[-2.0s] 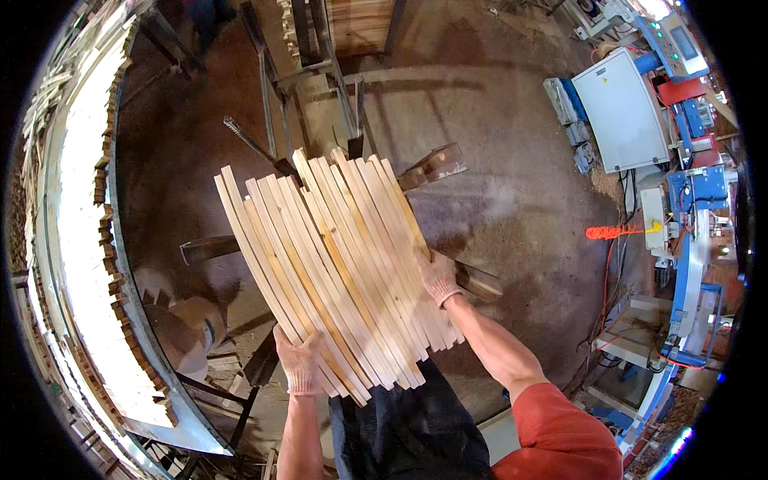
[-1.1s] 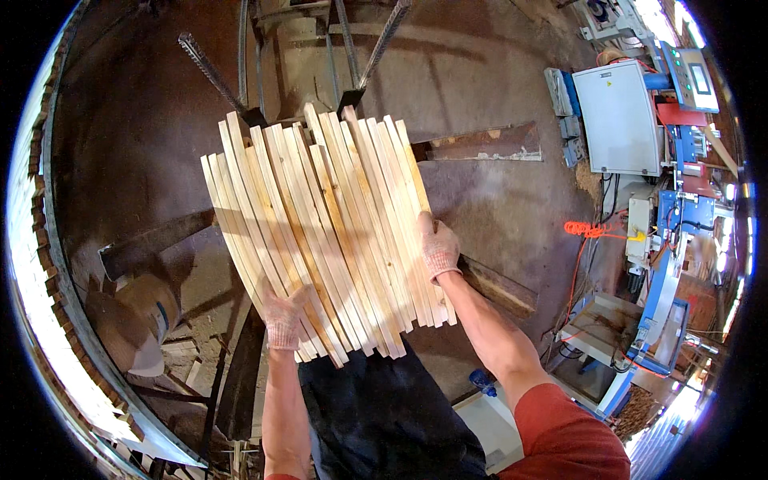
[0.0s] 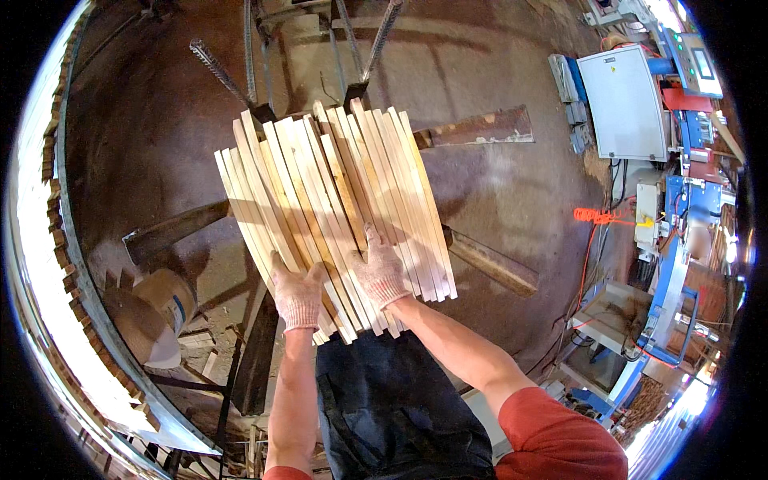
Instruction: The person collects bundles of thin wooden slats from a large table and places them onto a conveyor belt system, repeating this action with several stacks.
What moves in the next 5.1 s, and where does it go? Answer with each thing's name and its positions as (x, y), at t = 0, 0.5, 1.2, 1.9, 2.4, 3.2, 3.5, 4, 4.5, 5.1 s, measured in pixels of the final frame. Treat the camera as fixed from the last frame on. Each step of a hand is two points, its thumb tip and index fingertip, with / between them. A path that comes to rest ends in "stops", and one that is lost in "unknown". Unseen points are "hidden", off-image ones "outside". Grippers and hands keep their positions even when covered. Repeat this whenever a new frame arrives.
bundle of pale wooden slats: (338, 220) (340, 218) (338, 224) (331, 224) (333, 224) (336, 221) (342, 223) (337, 228) (333, 230) (337, 243)
left hand: (322, 268)/(276, 260) (298, 263)/(263, 254) (303, 285)/(256, 276) (307, 382)/(297, 371) (313, 366)/(311, 357) (325, 375)/(327, 374) (326, 378)/(324, 369) (334, 362)/(332, 363) (339, 353)/(341, 361) (325, 430)/(326, 424)
right hand: (349, 253)/(367, 225) (336, 257)/(356, 238) (318, 267)/(327, 242) (407, 197)/(429, 193) (329, 287)/(342, 269) (426, 220)/(435, 214) (433, 219)/(443, 213) (374, 298)/(380, 293) (346, 337)/(354, 314) (415, 313)/(422, 306)

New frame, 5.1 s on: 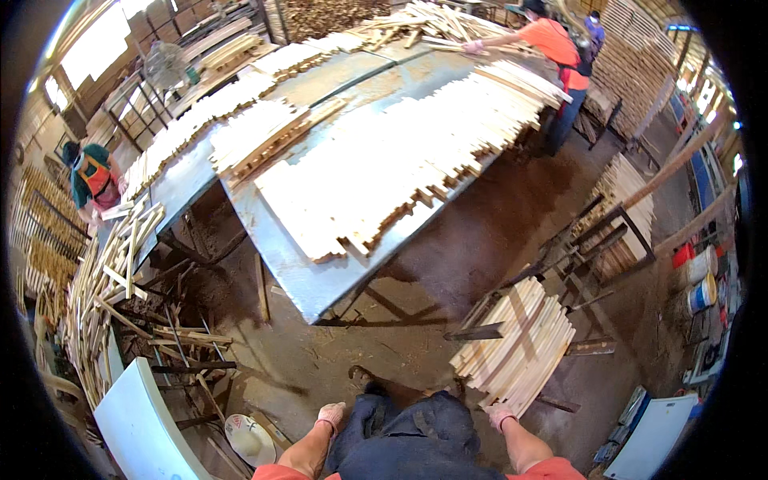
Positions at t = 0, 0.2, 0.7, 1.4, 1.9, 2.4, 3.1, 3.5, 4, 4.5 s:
bundle of knotty wooden slats: (330, 198) (330, 198) (330, 198) (318, 210) (315, 213) (300, 239) (299, 258) (246, 273) (160, 408) (168, 460)
left hand: (341, 410)/(343, 410) (314, 401)/(316, 402) (294, 392)/(298, 399) (286, 265)/(275, 265) (271, 243)/(252, 259) (269, 286)/(276, 289) (283, 304)/(285, 303) (242, 330)/(241, 327) (198, 459)/(199, 454) outside
right hand: (486, 413)/(489, 415) (449, 393)/(456, 388) (396, 283)/(411, 271) (399, 232)/(405, 229) (363, 197)/(369, 182) (350, 223)/(357, 210) (355, 243)/(358, 237) (299, 231)/(293, 222) (160, 352)/(157, 342) (148, 413)/(148, 408)

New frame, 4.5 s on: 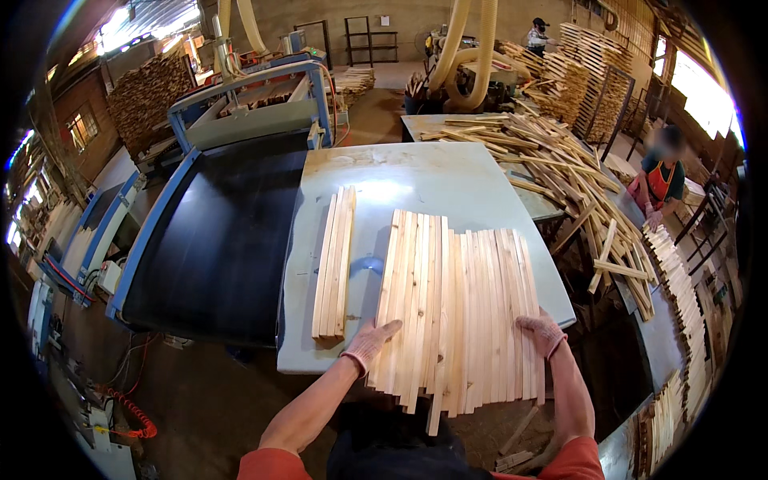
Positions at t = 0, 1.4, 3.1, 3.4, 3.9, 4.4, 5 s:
bundle of knotty wooden slats: (458, 312) (220, 256) (198, 229) hidden hidden hidden hidden
narrow bunch of wooden slats: (334, 262) (191, 263) hidden hidden hidden hidden hidden
left hand: (399, 322)/(388, 320) (196, 277)/(183, 267) (212, 264)/(218, 258) (356, 372)/(368, 373) (461, 409)/(470, 414) (567, 386)/(564, 380) (625, 366)/(618, 363)
right hand: (520, 317)/(520, 307) (281, 261)/(295, 252) (266, 366)/(276, 349) (380, 425)/(393, 412) (472, 465)/(470, 462) (537, 453)/(533, 454) (626, 397)/(620, 400)

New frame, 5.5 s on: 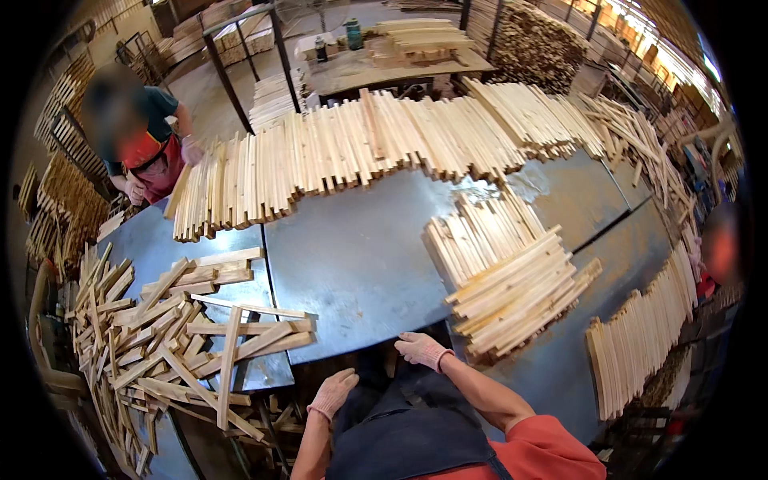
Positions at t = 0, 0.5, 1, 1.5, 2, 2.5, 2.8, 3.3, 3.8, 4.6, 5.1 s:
bundle of uneven wooden slats: (330, 146) (330, 146) (320, 150) (316, 163) (329, 207) (333, 215) (330, 212) (331, 226) (342, 279) (271, 470) outside
left hand: (354, 383)/(356, 375) (300, 236)/(280, 235) (296, 217)/(280, 219) (294, 231)/(281, 233) (302, 305)/(287, 304) (287, 252)/(273, 245) (291, 251)/(281, 245) (296, 267)/(292, 264) (304, 336)/(299, 325) outside unknown
right hand: (396, 342)/(396, 343) (368, 237)/(383, 225) (367, 192)/(380, 175) (372, 202)/(377, 183) (392, 273)/(405, 251) (379, 211)/(394, 197) (378, 208)/(392, 199) (379, 232)/(388, 228) (405, 281)/(406, 270) (322, 433)/(294, 401) outside

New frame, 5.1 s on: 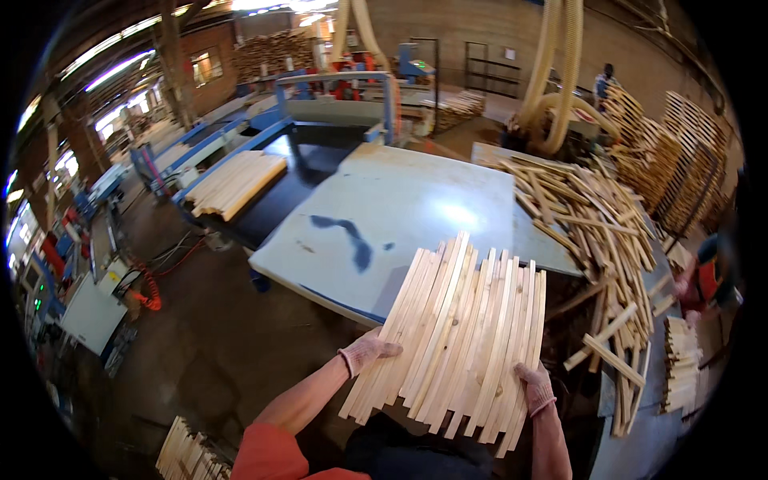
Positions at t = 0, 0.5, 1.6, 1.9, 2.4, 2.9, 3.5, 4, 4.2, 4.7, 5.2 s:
bundle of uneven wooden slats: (454, 338) (419, 305) (322, 236) (328, 238) (317, 233) (300, 226) (303, 227) (345, 146) stops
small bunch of spare wooden slats: hidden hidden (315, 210) (319, 215) (313, 212) (322, 209) (329, 208) (325, 211) (336, 212) (342, 212) (336, 210)
single wooden slat: hidden hidden hidden hidden hidden (296, 205) (302, 204) (320, 213) (330, 216) stops
left hand: (403, 350)/(407, 331) (360, 283)/(348, 268) (260, 206)/(252, 194) (260, 208)/(255, 196) (258, 210)/(255, 196) (256, 210)/(253, 197) (257, 210)/(254, 197) (227, 199)/(225, 187) (202, 194)/(196, 184) (190, 185)/(184, 174) (187, 200)/(191, 203)
right hand: (520, 367)/(520, 352) (461, 310)/(467, 305) (302, 208)/(315, 208) (303, 212)/(325, 215) (307, 203)/(327, 199) (313, 202)/(328, 193) (303, 205)/(317, 197) (324, 213)/(338, 205) (332, 216)/(344, 213) (333, 225)/(357, 213) (326, 220)/(348, 212)

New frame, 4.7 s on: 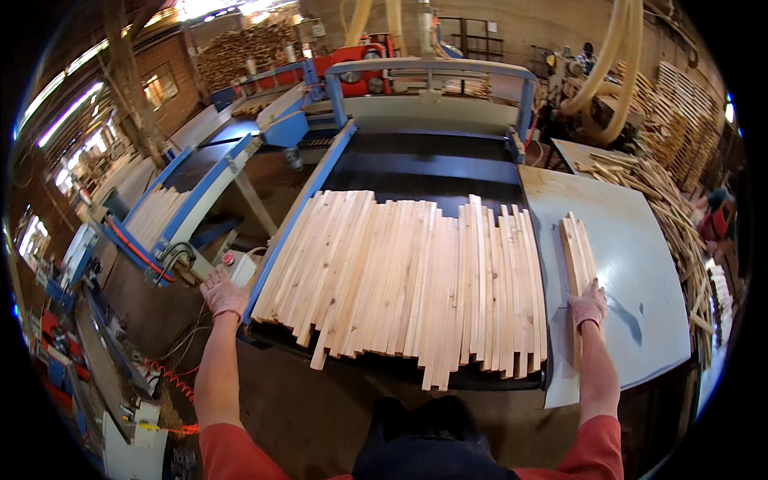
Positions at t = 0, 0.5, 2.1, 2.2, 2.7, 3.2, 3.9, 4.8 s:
left hand: (243, 287)/(218, 265) (270, 332)/(278, 331) (349, 438)/(352, 444) (356, 435)/(357, 442) (388, 409)/(387, 415) (456, 425)/(451, 428) (544, 423)/(543, 422) (607, 464)/(609, 463)
right hand: (575, 301)/(599, 279) (572, 300)/(595, 282) (482, 391)/(478, 383) (462, 434)/(460, 426) outside outside outside unknown

